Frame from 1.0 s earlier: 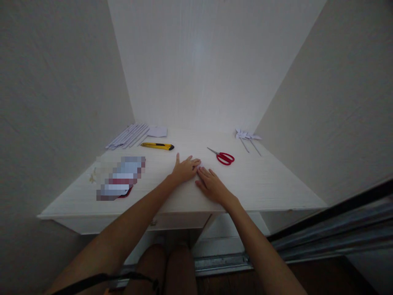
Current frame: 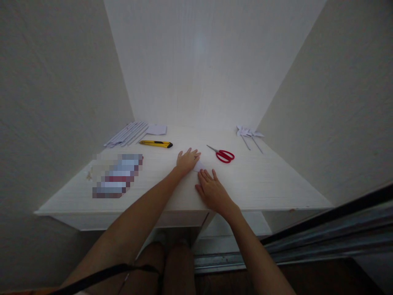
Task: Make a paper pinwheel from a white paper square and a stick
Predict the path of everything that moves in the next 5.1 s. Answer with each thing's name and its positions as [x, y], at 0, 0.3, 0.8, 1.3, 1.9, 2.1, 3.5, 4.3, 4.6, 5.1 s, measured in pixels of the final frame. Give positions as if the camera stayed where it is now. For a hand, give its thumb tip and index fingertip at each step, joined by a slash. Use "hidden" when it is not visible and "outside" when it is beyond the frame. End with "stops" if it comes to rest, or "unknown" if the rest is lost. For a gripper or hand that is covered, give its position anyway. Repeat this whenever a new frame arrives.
white paper square: [199, 166] [200, 167] [199, 163] [202, 164] [202, 164] [203, 164] [192, 160] [196, 149] stops
left hand: [199, 157]/[201, 154] [198, 155]/[201, 153] [197, 155]/[200, 153] [197, 154]/[200, 153] [196, 154]/[200, 153] [198, 153]/[199, 153] [186, 155]/[196, 147] [191, 144]/[196, 147] [195, 149]/[200, 146] [195, 149]/[198, 145]
right hand: [197, 185]/[197, 174] [205, 185]/[200, 178] [197, 177]/[198, 167] [213, 170]/[212, 170] [209, 174]/[213, 167] [210, 173]/[213, 168] [194, 156]/[194, 158] [196, 153]/[196, 145] [195, 149]/[196, 142] [195, 150]/[197, 143]

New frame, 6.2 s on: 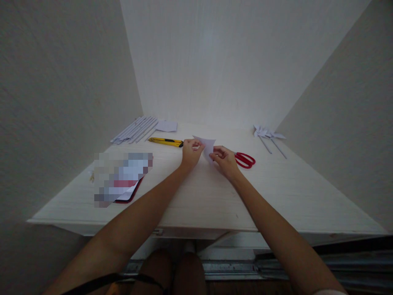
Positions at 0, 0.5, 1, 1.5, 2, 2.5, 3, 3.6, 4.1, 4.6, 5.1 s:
left hand: [204, 146]/[201, 145] [212, 150]/[209, 142] [214, 151]/[212, 149] [214, 151]/[212, 148] [212, 150]/[212, 150] [214, 154]/[213, 148] [215, 154]/[212, 148] [200, 143]/[200, 144] [199, 142]/[194, 135] [211, 150]/[203, 132] [206, 146]/[200, 133]
right hand: [209, 154]/[210, 151] [207, 155]/[208, 155] [216, 146]/[217, 147] [218, 145]/[216, 146] [219, 145]/[216, 148] [213, 152]/[214, 146] [213, 153]/[213, 147] [217, 153]/[220, 152] [214, 154]/[217, 153] [222, 146]/[220, 148] [223, 146]/[221, 150]

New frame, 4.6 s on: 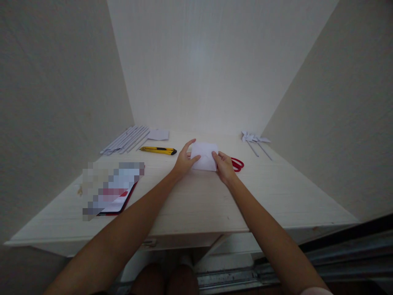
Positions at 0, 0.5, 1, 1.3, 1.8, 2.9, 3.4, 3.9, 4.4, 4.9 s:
white paper square: [204, 157] [204, 154] [201, 158] [199, 149] [196, 136] [192, 130] [195, 132] [196, 133] [198, 133] [199, 134]
red-handled scissors: [235, 164] [235, 164] [227, 160] [230, 163] [231, 151] [214, 164] stops
left hand: [201, 156]/[194, 139] [197, 153]/[191, 140] [195, 155]/[197, 153] [192, 157]/[193, 145] [191, 146]/[190, 131] [185, 137]/[187, 122] [187, 139]/[190, 124] [188, 139]/[191, 125] [190, 140]/[192, 125] [191, 141]/[194, 126]
right hand: [212, 152]/[210, 154] [213, 152]/[211, 156] [230, 162]/[230, 163] [231, 165]/[234, 164] [226, 153]/[228, 152] [215, 164]/[206, 172] [214, 165]/[206, 174] [217, 161]/[206, 173] [216, 159]/[204, 172] [216, 157]/[205, 171]

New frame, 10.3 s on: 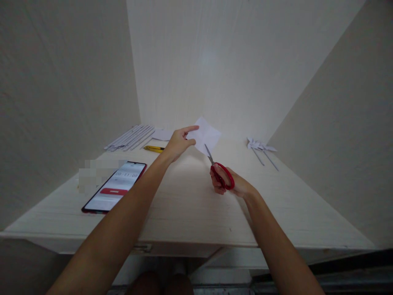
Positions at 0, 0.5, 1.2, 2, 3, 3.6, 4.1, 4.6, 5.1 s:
white paper square: [204, 135] [205, 136] [204, 137] [204, 136] [204, 137] [205, 137] [198, 130] [195, 153] [201, 159]
red-handled scissors: [217, 168] [217, 168] [217, 168] [217, 168] [217, 167] [219, 169] [220, 171] [247, 156] [236, 158]
left hand: [197, 143]/[199, 127] [196, 143]/[200, 127] [197, 143]/[199, 128] [196, 143]/[199, 127] [196, 144]/[199, 128] [197, 145]/[199, 128] [189, 139]/[190, 124] [190, 142]/[191, 134] [201, 144]/[203, 137]
right hand: [215, 164]/[214, 177] [216, 164]/[215, 177] [215, 164]/[214, 178] [214, 164]/[216, 178] [215, 166]/[220, 181] [221, 171]/[213, 179] [225, 176]/[214, 181] [244, 149]/[237, 153] [229, 157]/[228, 161]

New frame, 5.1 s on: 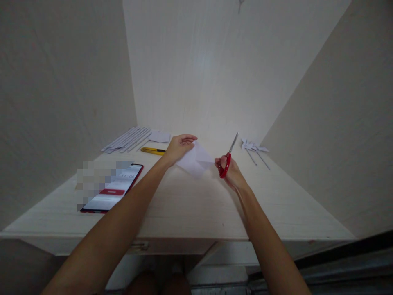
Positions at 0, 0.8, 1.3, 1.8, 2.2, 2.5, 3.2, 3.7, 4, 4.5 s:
white paper square: [195, 160] [214, 154] [205, 149] [195, 137] [196, 135] [194, 132] [202, 134] stops
red-handled scissors: [228, 158] [242, 157] [241, 156] [225, 161] [214, 166] stops
left hand: [195, 145]/[197, 139] [203, 153]/[203, 155] [200, 154]/[198, 159] [191, 143]/[191, 150] [191, 141]/[190, 148] [191, 139]/[191, 146] [199, 140]/[197, 148] [203, 141]/[198, 150] stops
right hand: [222, 157]/[221, 161] [228, 155]/[234, 154] [234, 150]/[231, 153] [216, 159]/[217, 160] [212, 163]/[206, 171] [216, 161]/[205, 171] [215, 162]/[200, 175] [216, 161]/[202, 175] stops

